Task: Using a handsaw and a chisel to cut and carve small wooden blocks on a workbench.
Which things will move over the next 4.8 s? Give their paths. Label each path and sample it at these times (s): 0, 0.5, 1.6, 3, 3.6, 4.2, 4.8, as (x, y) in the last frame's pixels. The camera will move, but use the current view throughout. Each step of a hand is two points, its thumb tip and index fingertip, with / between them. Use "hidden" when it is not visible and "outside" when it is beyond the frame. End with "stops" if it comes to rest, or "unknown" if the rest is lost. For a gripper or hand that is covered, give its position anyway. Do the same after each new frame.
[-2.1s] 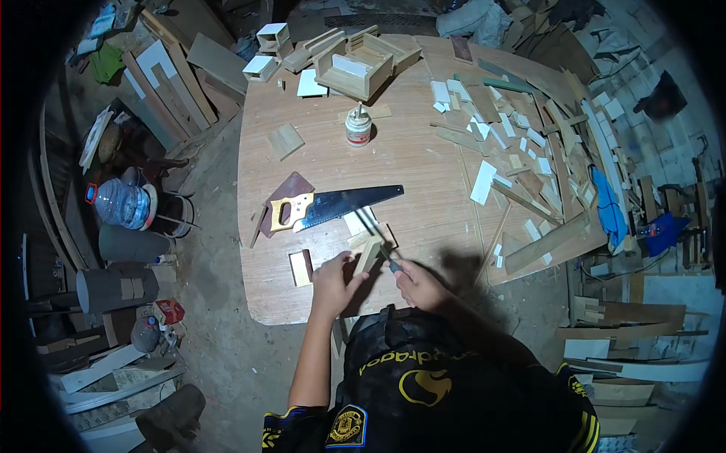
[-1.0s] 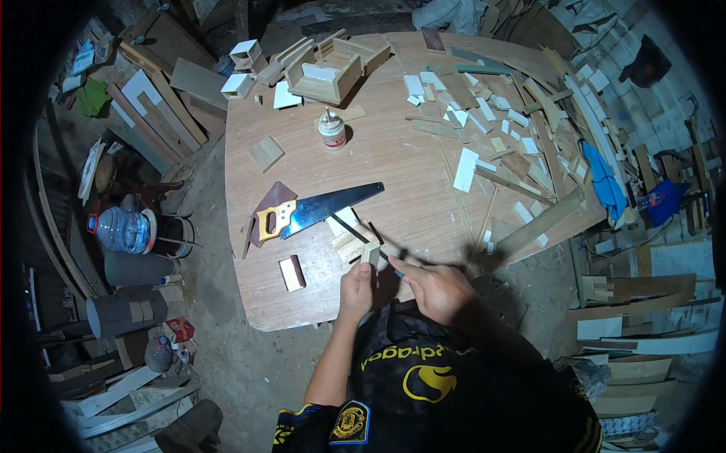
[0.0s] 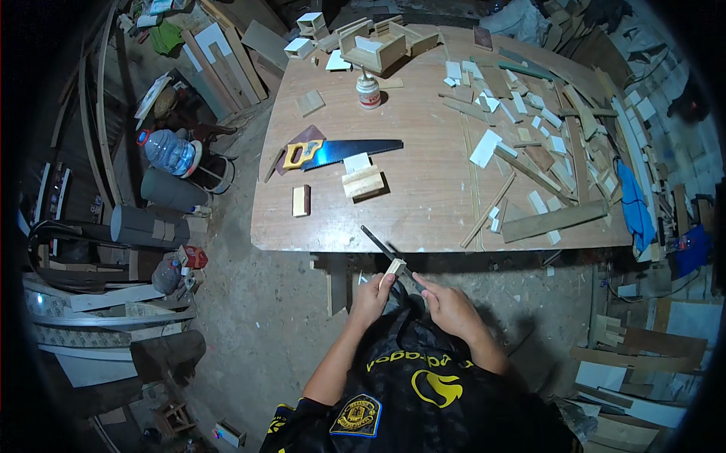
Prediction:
small wooden block: (394, 271) (368, 319) (224, 315) (243, 201) (267, 253) (288, 264) (290, 265)
long metal file with dark handle: (388, 254) (371, 308) (222, 297) (241, 179) (250, 259) (283, 273) (281, 267)
left hand: (390, 275)/(386, 289) (374, 322)/(368, 325) (213, 347)/(213, 338) (238, 205)/(243, 198) (258, 250)/(262, 248) (288, 258)/(291, 254) (300, 256)/(306, 257)
right hand: (426, 293)/(416, 274) (405, 332)/(393, 318) (242, 325)/(238, 308) (237, 221)/(244, 206) (234, 265)/(252, 265) (271, 276)/(276, 276) (274, 268)/(273, 270)

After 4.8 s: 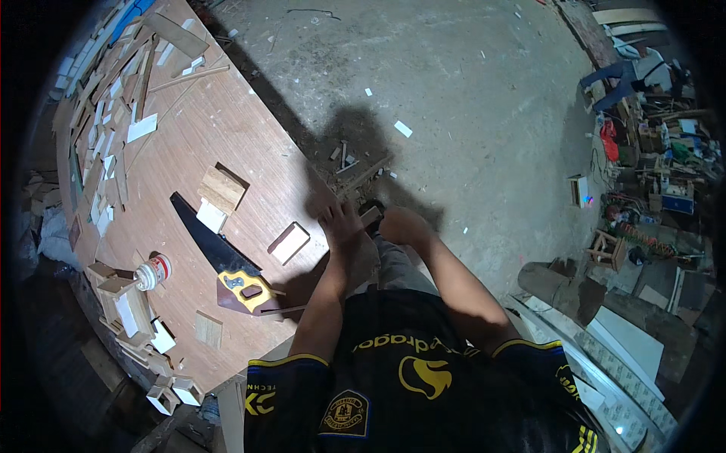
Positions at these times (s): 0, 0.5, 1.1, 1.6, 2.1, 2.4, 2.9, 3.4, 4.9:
long metal file with dark handle: (374, 219) (371, 226) (379, 224) (377, 228) (379, 235) (378, 238) (376, 228) (374, 230) (386, 177)
right hand: (384, 228)/(388, 229) (378, 225)/(384, 224) (383, 230)/(388, 232) (383, 237)/(384, 233) (382, 249)/(386, 233) (376, 245)/(381, 231) (366, 244)/(379, 229) (358, 249)/(379, 230) (393, 203)/(390, 199)

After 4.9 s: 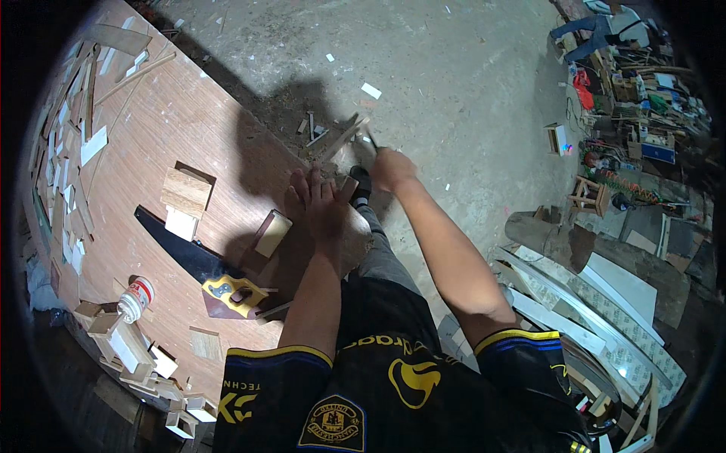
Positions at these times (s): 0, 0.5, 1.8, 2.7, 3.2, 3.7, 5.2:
long metal file with dark handle: (371, 140) (364, 183) (348, 175) (358, 186) (361, 188) (360, 190) (358, 182)
right hand: (382, 168)/(378, 164) (392, 203)/(377, 189) (360, 195)/(364, 195) (363, 197)/(368, 195) (370, 201)/(368, 195) (374, 203)/(374, 201) (367, 196)/(370, 192)

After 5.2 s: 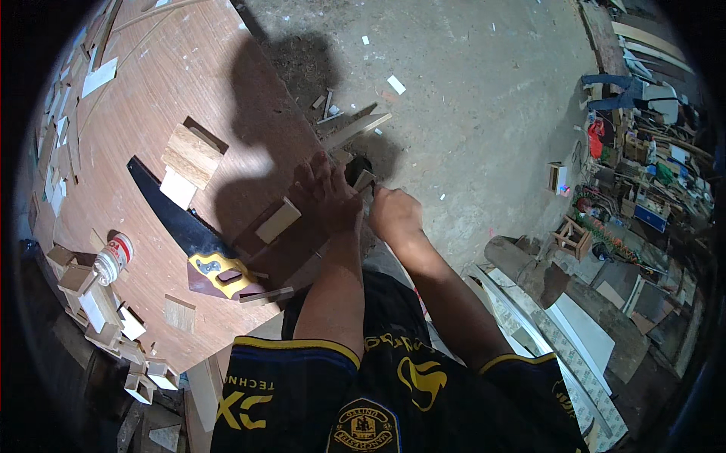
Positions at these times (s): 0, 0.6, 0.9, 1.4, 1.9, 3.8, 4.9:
left hand: (349, 180)/(338, 167) (352, 178)/(334, 167) (348, 180)/(330, 164) (347, 184)/(328, 164) stops
right hand: (379, 204)/(381, 199) (383, 203)/(385, 204) (382, 200)/(385, 204) (379, 204)/(382, 204) (377, 199)/(379, 201) (377, 193)/(375, 189) (375, 186)/(375, 186)

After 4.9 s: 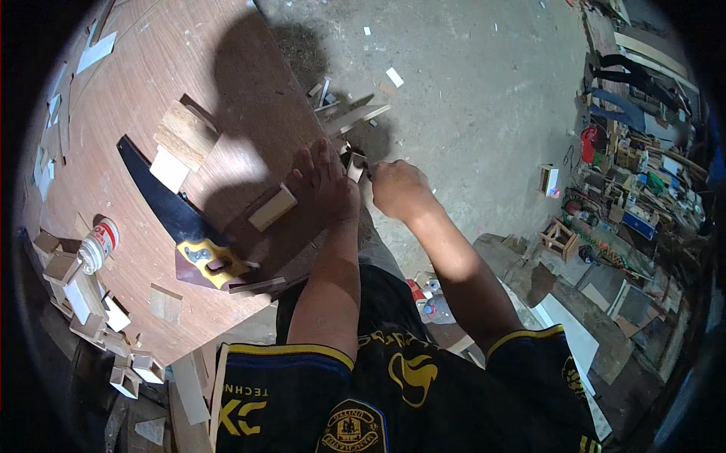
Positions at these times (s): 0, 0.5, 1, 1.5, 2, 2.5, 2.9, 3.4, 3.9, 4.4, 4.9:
left hand: (340, 167)/(326, 144) (336, 168)/(325, 145) (340, 166)/(324, 143) (343, 167)/(329, 147) (343, 162)/(323, 142) (344, 161)/(322, 148) (347, 161)/(327, 145) (349, 162)/(328, 145) (344, 162)/(327, 146) (339, 159)/(323, 147) (331, 153)/(317, 145)
right hand: (379, 174)/(378, 173) (378, 175)/(374, 174) (377, 179)/(377, 176) (382, 181)/(382, 179) (381, 178)/(382, 179) (380, 174)/(375, 172) (384, 179)/(379, 176) (390, 188)/(382, 185) (380, 175)/(377, 174) (375, 174)/(377, 173) (374, 161)/(376, 162)

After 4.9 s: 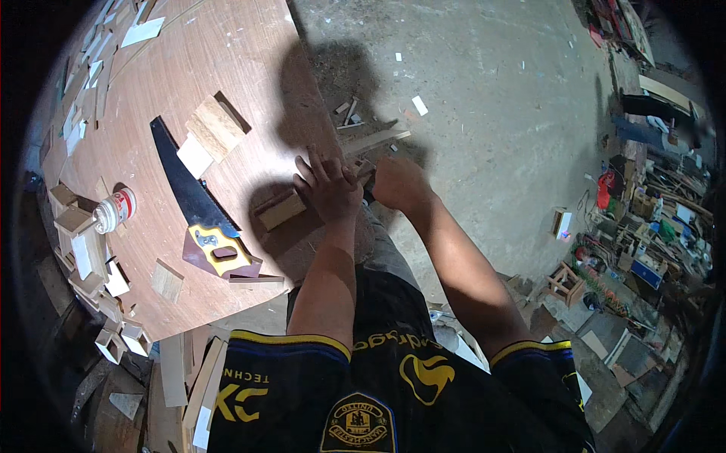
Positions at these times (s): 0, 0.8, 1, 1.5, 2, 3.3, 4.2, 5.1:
left hand: (343, 171)/(332, 161) (348, 177)/(344, 172) (353, 173)/(345, 168) (351, 173)/(343, 171) (350, 172)/(338, 170) (348, 171)/(336, 165) (342, 172)/(332, 173) (352, 168)/(336, 168)
right hand: (381, 182)/(383, 183) (400, 192)/(394, 189) (393, 185)/(391, 182) (397, 188)/(395, 185) (393, 192)/(390, 191) (397, 188)/(395, 187) (374, 196)/(370, 193) (395, 183)/(398, 184)

